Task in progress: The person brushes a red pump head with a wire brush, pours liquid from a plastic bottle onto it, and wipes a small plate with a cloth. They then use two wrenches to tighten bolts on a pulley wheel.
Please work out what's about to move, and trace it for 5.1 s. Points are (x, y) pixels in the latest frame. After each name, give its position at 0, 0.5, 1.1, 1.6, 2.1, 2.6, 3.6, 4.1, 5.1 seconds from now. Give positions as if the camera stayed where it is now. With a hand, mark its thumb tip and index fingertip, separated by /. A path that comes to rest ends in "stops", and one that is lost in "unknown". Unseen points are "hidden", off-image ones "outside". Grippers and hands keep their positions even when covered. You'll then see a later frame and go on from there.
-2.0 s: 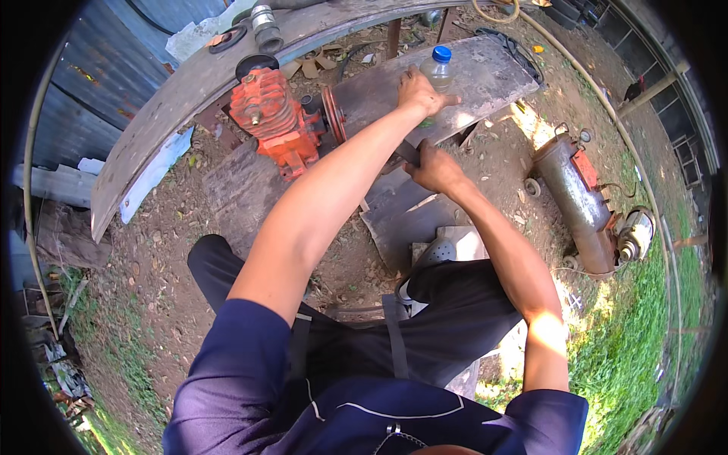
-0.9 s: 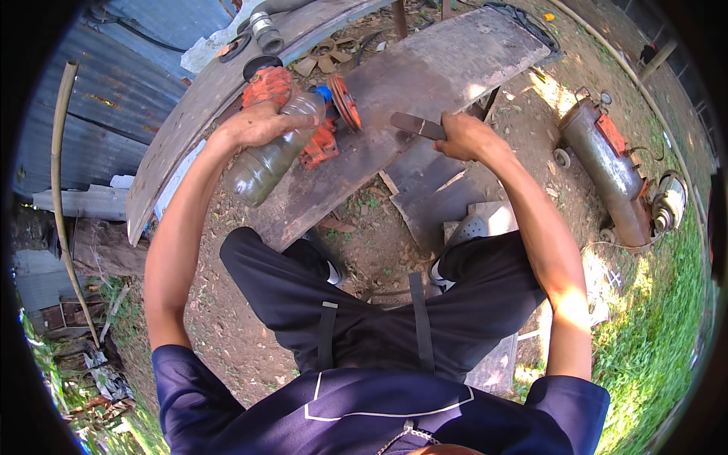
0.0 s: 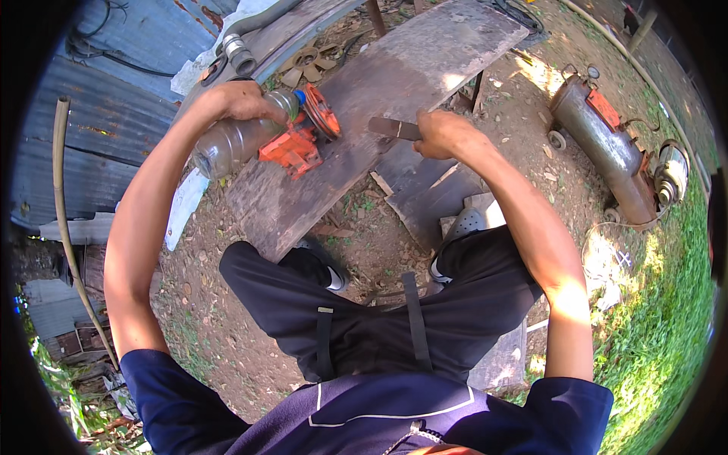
clear plastic bottle with blue cap: (245, 134) (249, 126) (248, 138) (243, 126) (274, 129) (379, 69) (386, 70) stops
wooden-handled wire brush: (397, 129) (401, 128) (400, 129) (399, 129) (410, 120) (448, 84) (354, 110) (331, 110) (346, 118)
red pump head with pulley wheel: (290, 141) (290, 141) (290, 141) (290, 141) (290, 141) (290, 141) (251, 131) (255, 125) (257, 129)
left hand: (282, 119)/(254, 118) (286, 109)/(256, 111) (266, 142)/(264, 123) (262, 131)/(256, 107) (309, 117)/(279, 100) (404, 67)/(355, 64) (318, 134)/(314, 127) (323, 144)/(331, 118) (311, 133)/(338, 117)
right hand: (419, 148)/(431, 130) (423, 147)/(434, 129) (436, 143)/(434, 137) (433, 143)/(433, 136) (430, 139)/(443, 124) (455, 106)/(479, 105) (364, 141)/(386, 127) (336, 144)/(358, 133) (345, 146)/(367, 139)

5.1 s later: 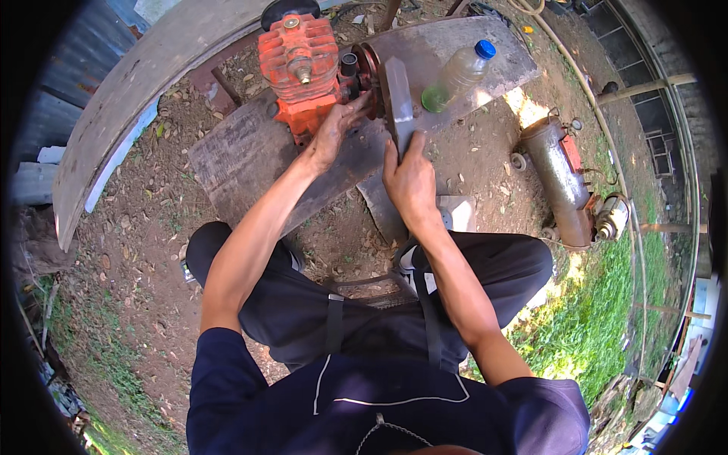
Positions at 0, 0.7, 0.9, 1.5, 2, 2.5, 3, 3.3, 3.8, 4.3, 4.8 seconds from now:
wooden-handled wire brush: (398, 102) (390, 116) (385, 83) (401, 119) (427, 100) (428, 114) (427, 124) (424, 126) (435, 133) (431, 133) (409, 71)
red pump head with pulley wheel: (305, 77) (304, 75) (299, 71) (302, 77) (301, 78) (301, 84) (301, 85) (302, 91) (302, 98) (314, 82) (312, 85)
left hand: (349, 103)/(368, 92) (338, 93)/(368, 88) (331, 90)/(363, 85) (353, 98)/(365, 96) (373, 113)/(364, 103) (373, 134)/(363, 125) (379, 117)/(357, 104) (377, 134)/(361, 120) (362, 153)/(348, 134) (389, 96)/(364, 95) (319, 99)/(284, 78)
right hand: (390, 133)/(411, 132) (380, 149)/(402, 148) (374, 124)/(396, 126) (389, 159)/(412, 152) (412, 137)/(431, 134) (415, 151)/(433, 147) (415, 161)/(430, 156) (412, 161)/(427, 156) (420, 167)/(435, 163) (415, 167)/(430, 165) (375, 97)/(390, 98)

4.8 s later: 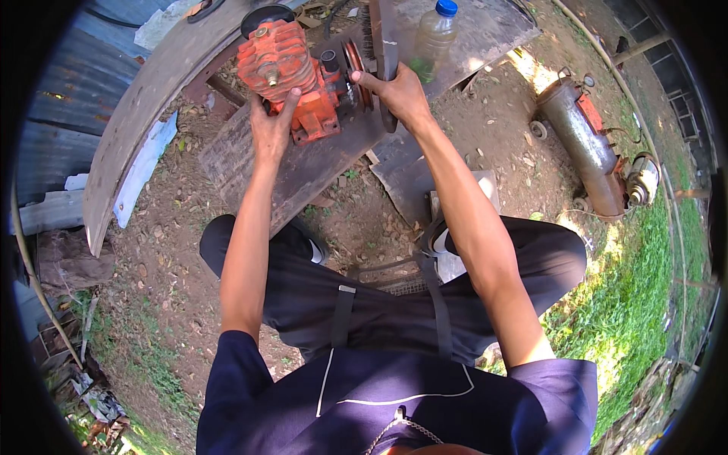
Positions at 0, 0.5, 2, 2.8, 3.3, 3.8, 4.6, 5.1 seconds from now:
wooden-handled wire brush: (384, 48) (380, 40) (477, 87) (404, 109) (416, 109) (441, 94) (437, 101) (417, 107)
red pump head with pulley wheel: (289, 80) (297, 79) (353, 79) (344, 81) stops
left hand: (300, 91)/(271, 79) (296, 101)/(277, 100) (327, 107)/(309, 102) (394, 134)/(378, 123) (389, 140)/(376, 131) (402, 126)/(384, 114) (394, 140)/(381, 134) (392, 134)/(381, 127)
right hand: (354, 78)/(375, 78) (350, 75)/(367, 67) (438, 127)/(454, 127) (442, 97)/(433, 80) (438, 100)/(432, 84) (455, 101)/(453, 90) (445, 107)/(447, 95) (431, 107)/(427, 91)

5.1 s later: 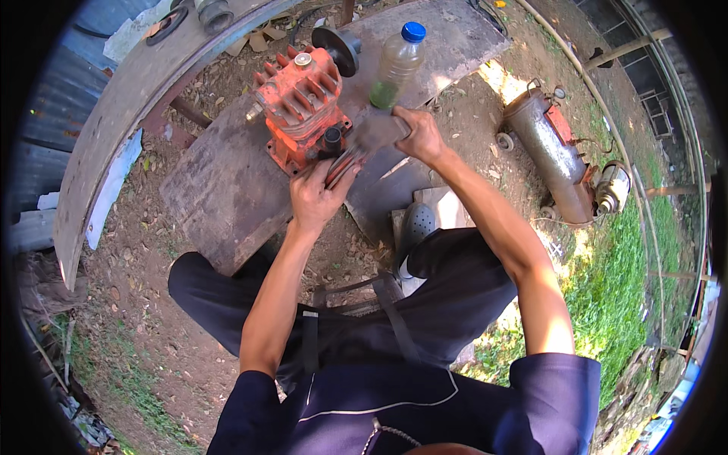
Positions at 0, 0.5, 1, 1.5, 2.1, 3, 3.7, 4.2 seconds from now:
wooden-handled wire brush: (380, 132) (381, 133) (392, 119) (399, 122) (397, 125) (398, 124) (390, 135) (392, 136)
left hand: (352, 168)/(341, 160) (354, 164)/(343, 158) (356, 161)/(343, 157) (348, 174)/(330, 167) (360, 165)/(349, 155) (359, 164)/(342, 157) (333, 193)/(320, 178) (344, 188)/(329, 166)
right hand: (394, 132)/(391, 116) (400, 124)/(397, 109) (405, 125)/(401, 109) (411, 129)/(409, 114) (402, 131)/(400, 116) (402, 132)/(400, 117) (400, 129)/(394, 109) (402, 130)/(400, 117)

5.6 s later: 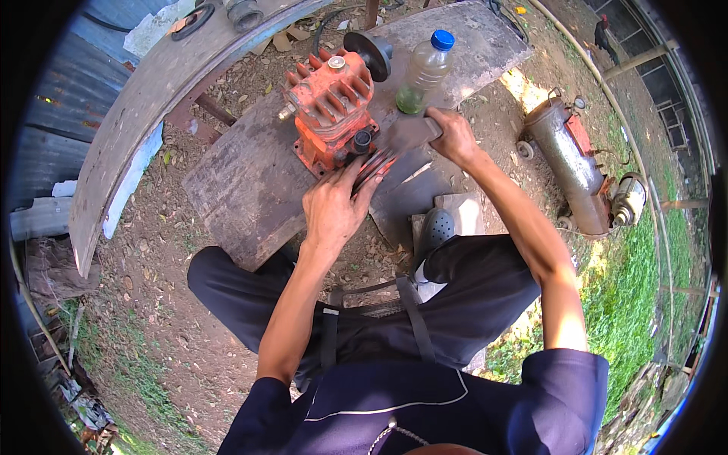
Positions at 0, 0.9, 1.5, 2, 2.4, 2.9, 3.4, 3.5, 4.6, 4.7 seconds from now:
wooden-handled wire brush: (412, 133) (422, 122) (401, 142) (429, 128) (416, 139) (414, 131) (424, 126) (407, 136) (422, 121) (404, 137)
left hand: (374, 179)/(360, 158) (366, 184)/(350, 170) (347, 202)/(337, 189) (366, 192)/(352, 179) (360, 198)/(344, 183) (372, 181)/(357, 165) (376, 179)/(360, 163) (371, 181)/(355, 165) (359, 189)/(344, 178) (358, 193)/(342, 181)

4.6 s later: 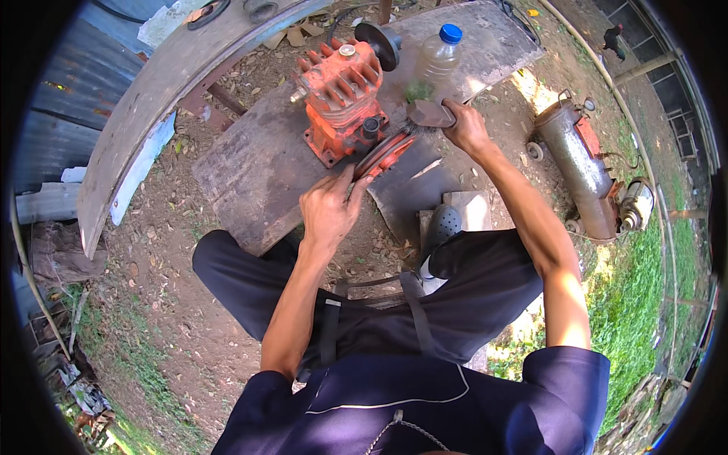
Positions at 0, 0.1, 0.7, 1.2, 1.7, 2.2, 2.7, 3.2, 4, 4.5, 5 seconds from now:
wooden-handled wire brush: (430, 115) (411, 130) (438, 109) (435, 92) (432, 96) (423, 94) (420, 104) (465, 105) (412, 202) (393, 208) (398, 216)
left hand: (365, 178)/(351, 167) (364, 182)/(348, 170) (375, 152)/(360, 130) (347, 152)/(361, 126) (356, 134)/(348, 117) (355, 133)/(348, 117) (335, 155)/(332, 160) (325, 156)/(325, 158) (334, 155)/(327, 148) stops
right hand: (445, 126)/(440, 108) (432, 120)/(427, 104) (464, 113)/(464, 103) (472, 103)/(472, 92) (474, 111)/(470, 94) (470, 112)/(466, 95) (464, 116)/(456, 101) (473, 131)/(469, 116) (410, 166)/(409, 150) (413, 169)/(408, 153) (407, 169)/(405, 151)

